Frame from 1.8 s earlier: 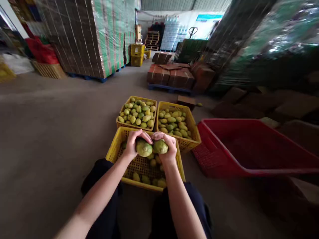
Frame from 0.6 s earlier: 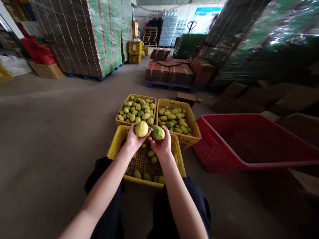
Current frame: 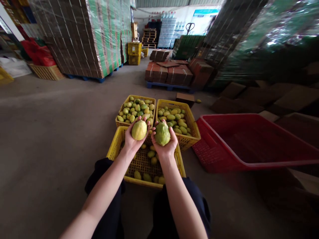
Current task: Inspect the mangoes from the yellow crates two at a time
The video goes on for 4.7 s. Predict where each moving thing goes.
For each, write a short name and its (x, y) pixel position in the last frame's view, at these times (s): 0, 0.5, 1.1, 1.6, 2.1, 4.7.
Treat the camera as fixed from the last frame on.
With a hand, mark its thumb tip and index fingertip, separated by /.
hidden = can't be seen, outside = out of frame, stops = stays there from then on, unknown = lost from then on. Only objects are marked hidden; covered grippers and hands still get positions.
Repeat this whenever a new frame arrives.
yellow mango: (139, 130) (143, 133) (141, 133) (142, 153) (128, 107) hidden
bumpy green mango: (162, 134) (160, 135) (157, 135) (176, 138) (207, 154) (131, 110)
left hand: (136, 122)/(139, 115) (137, 124)/(141, 117) (136, 128)/(139, 120) (142, 148)/(145, 150) (131, 107)/(129, 105) (133, 160)/(135, 152)
right hand: (168, 127)/(162, 121) (167, 128)/(165, 123) (163, 129)/(161, 124) (187, 134)/(186, 127) (222, 147)/(223, 139) (198, 151)/(198, 147)

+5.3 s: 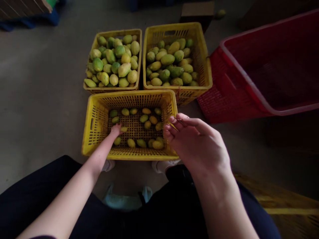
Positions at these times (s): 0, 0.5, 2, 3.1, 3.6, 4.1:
yellow-green mango: (123, 129) (125, 132) (208, 130) (45, 127) hidden hidden
pointed yellow mango: (142, 143) (142, 143) (142, 135) (97, 104) (97, 112) (99, 106)
left hand: (124, 133)/(121, 127) (129, 131)/(126, 129) (146, 137)/(143, 131) (46, 84)/(72, 89) (59, 120)/(46, 101) (62, 91)/(71, 88)
right hand: (181, 118)/(182, 116) (171, 120)/(172, 118) (216, 113)/(202, 115) (93, 112)/(115, 99) (92, 126)/(100, 98) (100, 111)/(118, 91)

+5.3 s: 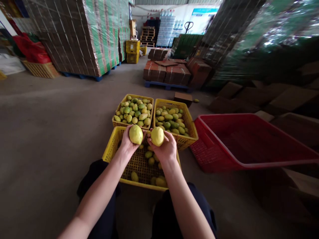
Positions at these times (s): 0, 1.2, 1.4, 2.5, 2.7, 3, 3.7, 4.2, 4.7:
yellow-green mango: (158, 136) (154, 134) (152, 135) (156, 142) (155, 142) (152, 140) (149, 139) (146, 139) (139, 146)
pointed yellow mango: (136, 134) (140, 134) (138, 135) (143, 140) (142, 141) (139, 138) (137, 138) (134, 138) (128, 133)
left hand: (134, 125)/(137, 124) (135, 124)/(141, 124) (136, 123)/(141, 125) (141, 127)/(146, 132) (142, 128)/(146, 132) (137, 129)/(139, 129) (134, 130)/(137, 125) (131, 130)/(133, 128) (123, 128)/(126, 127)
right hand: (163, 129)/(158, 128) (151, 130)/(155, 125) (156, 130)/(154, 126) (157, 134)/(155, 133) (156, 134)/(155, 134) (155, 129)/(152, 130) (150, 134)/(148, 129) (148, 135)/(146, 131) (140, 141)/(137, 137)

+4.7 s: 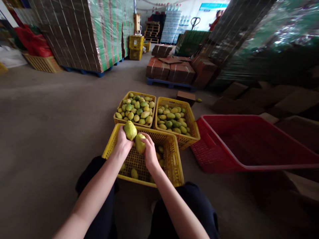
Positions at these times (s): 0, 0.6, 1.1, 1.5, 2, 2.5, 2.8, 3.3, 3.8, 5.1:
yellow-green mango: (141, 143) (150, 140) (156, 138) (157, 137) (158, 134) (158, 136) (158, 135) (154, 130) (141, 139) (158, 135)
pointed yellow mango: (130, 130) (139, 135) (138, 130) (138, 127) (139, 123) (137, 124) (130, 128) (134, 131) (140, 128) (136, 127)
left hand: (124, 125)/(129, 124) (134, 127)/(138, 126) (134, 125)/(140, 124) (137, 120)/(138, 118) (144, 130)/(137, 113) (134, 117)/(138, 115) (127, 118)/(133, 118) (132, 124)/(138, 122) (138, 123)/(143, 126) (129, 120)/(134, 119)
right hand: (142, 139)/(139, 135) (152, 134)/(151, 132) (160, 130)/(156, 132) (156, 130)/(156, 132) (154, 131)/(158, 130) (160, 126)/(158, 129) (162, 126)/(161, 128) (158, 127)/(157, 121) (134, 139)/(138, 129) (167, 125)/(161, 127)

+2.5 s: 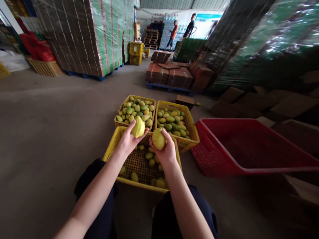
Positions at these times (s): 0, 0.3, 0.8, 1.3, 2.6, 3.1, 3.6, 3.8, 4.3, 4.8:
yellow-green mango: (159, 139) (159, 138) (155, 133) (143, 141) (159, 137) (160, 138) (154, 141) (152, 143) (149, 143) (148, 138)
pointed yellow mango: (138, 127) (131, 130) (135, 134) (141, 130) (137, 130) (138, 133) (141, 139) (139, 140) (135, 139) (136, 134)
left hand: (135, 120)/(139, 118) (129, 120)/(135, 121) (133, 126)/(139, 125) (139, 125)/(144, 128) (130, 122)/(135, 122) (134, 123)/(138, 125) (140, 127)/(146, 129) (138, 126)/(142, 128) (136, 128)/(138, 127) (133, 128)/(138, 123)
right hand: (161, 129)/(159, 132) (162, 128)/(161, 130) (159, 129)/(158, 124) (135, 141)/(140, 132) (167, 127)/(161, 130) (169, 128)/(161, 131) (160, 131)/(151, 135) (157, 133)/(149, 137) (154, 132)/(146, 137) (154, 131)/(150, 131)

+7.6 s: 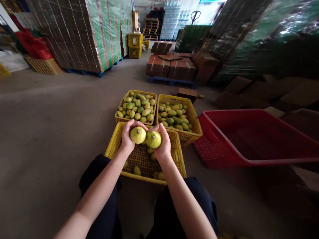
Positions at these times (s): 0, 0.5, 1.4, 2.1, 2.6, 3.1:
yellow-green mango: (154, 139) (157, 129) (156, 131) (191, 145) (215, 163) hidden
pointed yellow mango: (138, 135) (134, 126) (141, 126) (134, 160) hidden hidden
left hand: (132, 119)/(138, 126) (133, 119)/(139, 113) (136, 119)/(140, 114) (136, 153)/(136, 153) unknown
right hand: (160, 123)/(154, 132) (162, 123)/(153, 122) (163, 123)/(161, 118) (197, 142)/(194, 133) (220, 161)/(217, 150) unknown

